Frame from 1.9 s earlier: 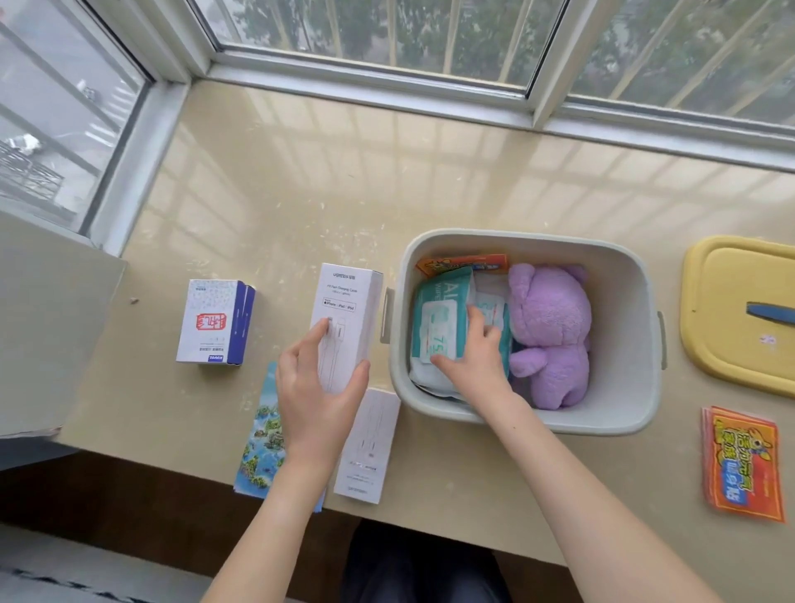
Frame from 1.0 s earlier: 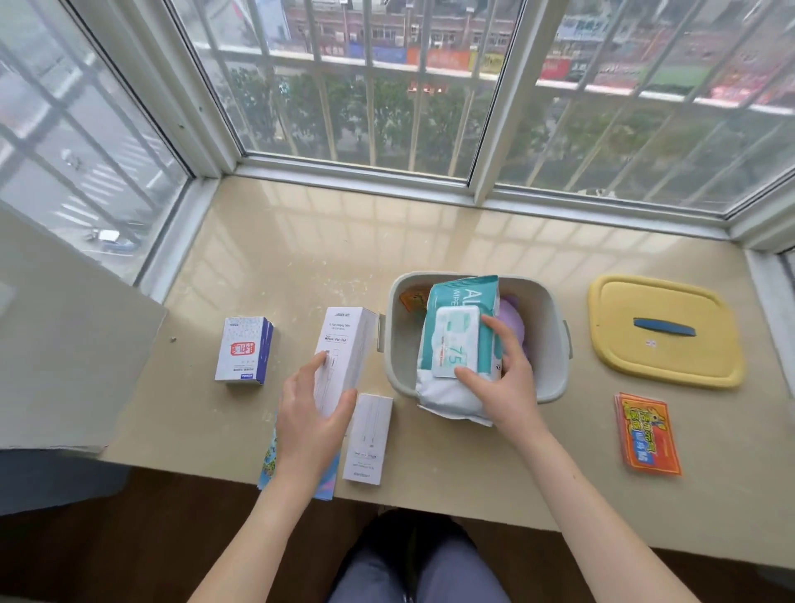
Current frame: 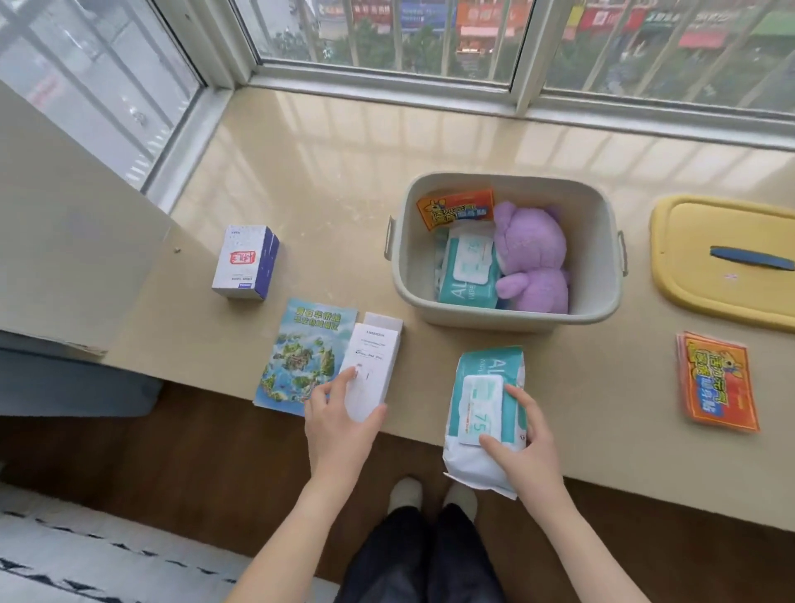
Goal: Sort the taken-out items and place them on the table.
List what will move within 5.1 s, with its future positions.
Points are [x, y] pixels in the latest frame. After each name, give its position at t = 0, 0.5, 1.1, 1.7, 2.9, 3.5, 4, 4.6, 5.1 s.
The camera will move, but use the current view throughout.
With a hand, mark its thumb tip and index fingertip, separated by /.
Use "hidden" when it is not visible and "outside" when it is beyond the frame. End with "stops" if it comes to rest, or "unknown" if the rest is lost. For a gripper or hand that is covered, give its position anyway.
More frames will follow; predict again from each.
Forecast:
white charging cable box: [369, 370] [377, 350] [375, 353] [368, 347] stops
teal alcohol wipes pack: [486, 419] [482, 390] [480, 389] [486, 397] stops
teal alcohol wipes pack: [470, 265] [470, 265] [470, 265] [470, 265] [471, 267] [478, 268] [479, 244] [546, 198] [486, 428]
purple plush toy: [532, 257] [532, 257] [532, 257] [532, 257] [527, 256] [526, 258] [543, 231] [768, 162] outside
left hand: [383, 402]/[354, 366] [390, 378]/[362, 347] [373, 380]/[350, 345] [377, 432]/[387, 390] [475, 262]/[447, 234] [489, 267]/[469, 242] [490, 237]/[469, 192] [571, 201]/[525, 86] [500, 452]/[462, 335]
right hand: [484, 440]/[503, 389] [480, 415]/[500, 371] [488, 408]/[511, 366] [620, 450]/[628, 402] [518, 273]/[557, 231] [512, 271]/[553, 227] [538, 236]/[577, 192] [731, 193]/outside [793, 549]/outside

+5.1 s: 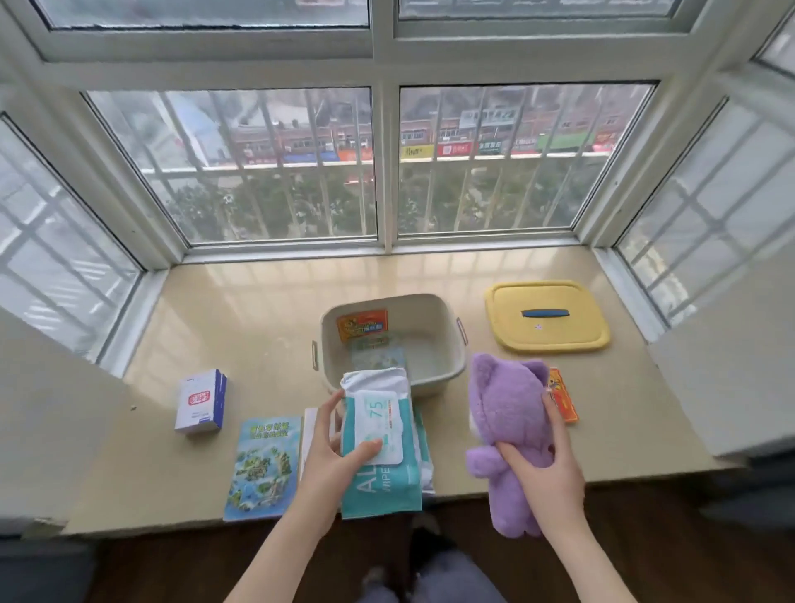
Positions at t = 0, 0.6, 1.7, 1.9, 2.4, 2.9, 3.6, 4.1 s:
teal alcohol wipes pack: [379, 441] [422, 459] [406, 444] stops
purple plush toy: [511, 438] [554, 443] [477, 425] [478, 426] [475, 427] [480, 439] stops
left hand: [381, 445]/[353, 396] [432, 457]/[397, 413] [414, 441]/[388, 412] [408, 440]/[384, 410] [400, 442]/[380, 424] [413, 397]/[400, 378] [357, 385]/[347, 372] [347, 348]/[343, 332]
right hand: [496, 443]/[537, 394] [549, 447]/[581, 401] [471, 428]/[491, 397] [469, 430]/[490, 402] [466, 434]/[487, 406] [498, 388]/[497, 368] [460, 358]/[455, 339] [406, 343]/[411, 321]

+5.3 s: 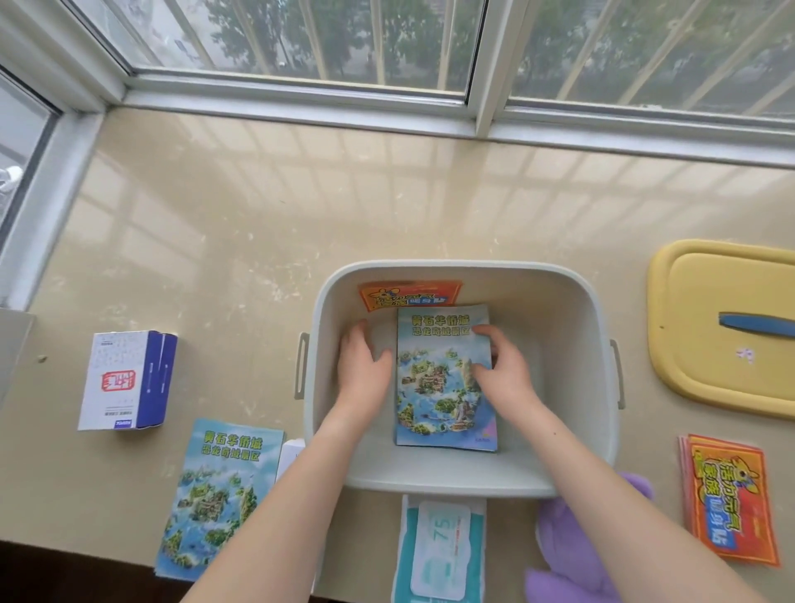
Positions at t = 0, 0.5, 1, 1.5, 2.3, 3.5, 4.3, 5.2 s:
orange heat patch packet: [410, 295] [410, 295] [429, 294] [424, 297] outside outside outside outside
bunch of blue illustrated booklets: [445, 377] [456, 377] [456, 376] [474, 378] outside outside [206, 500] [225, 513]
left hand: [384, 348]/[363, 320] [397, 328]/[385, 308] [385, 308]/[385, 304] [369, 297]/[372, 310] outside outside outside outside
right hand: [480, 368]/[472, 330] [491, 368]/[481, 331] [489, 367]/[481, 330] [509, 360]/[501, 320] outside outside/[126, 589] [223, 511]/[236, 465] outside

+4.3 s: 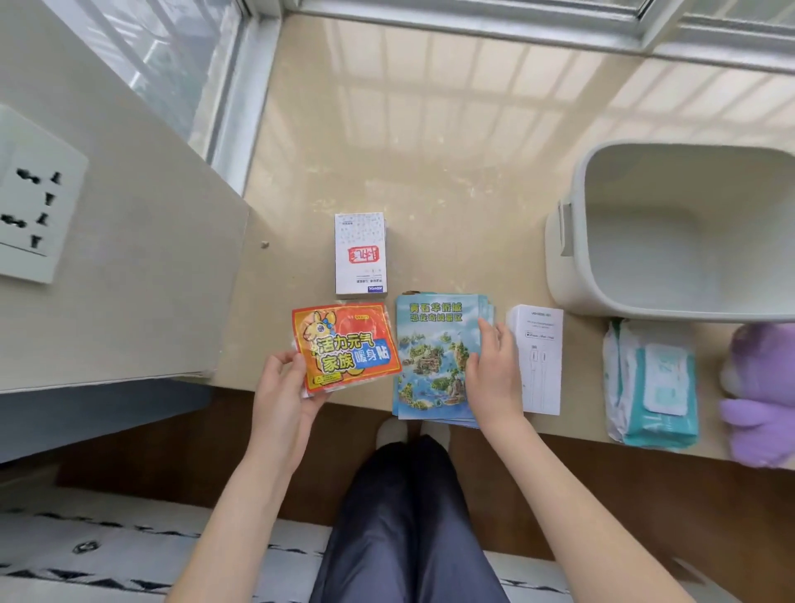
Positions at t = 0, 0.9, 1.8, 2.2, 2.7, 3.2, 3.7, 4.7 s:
orange heat patch packet: [347, 344] [642, 445] outside outside outside outside outside outside
left hand: [302, 353]/[312, 352] [559, 430]/[573, 445] outside outside outside outside outside outside
right hand: [480, 354]/[484, 320] outside outside outside outside outside outside outside

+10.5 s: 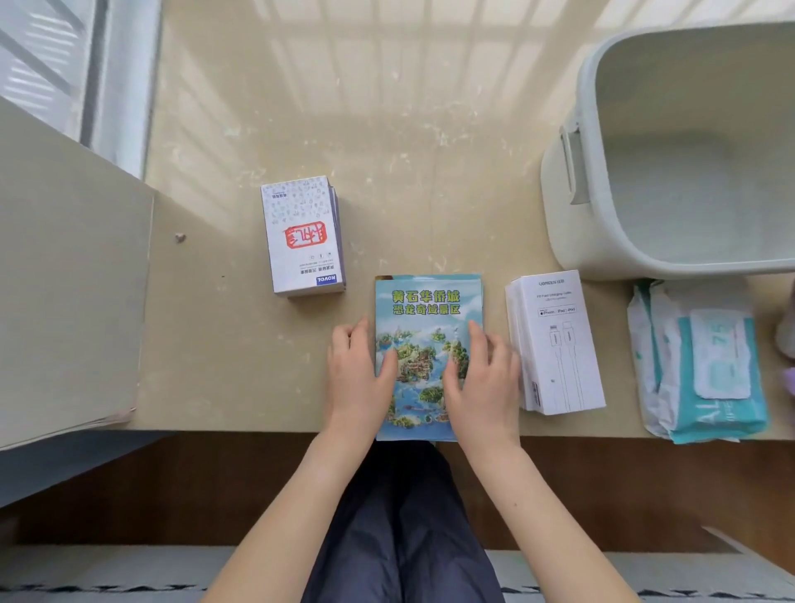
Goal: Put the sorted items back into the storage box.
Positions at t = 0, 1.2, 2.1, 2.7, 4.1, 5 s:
bunch of blue illustrated booklets: [429, 357] [427, 358] [410, 274] [403, 273] outside outside
stack of white and blue boxes: [303, 235] [303, 235] [304, 235] [309, 240] outside [718, 141]
left hand: [391, 351]/[366, 316] [397, 379]/[373, 342] [305, 248]/[276, 243] [312, 264]/[282, 244] outside [756, 152]/[647, 167]
right hand: [449, 361]/[470, 327] [451, 388]/[443, 338] [428, 299]/[426, 241] [423, 296]/[417, 237] outside outside

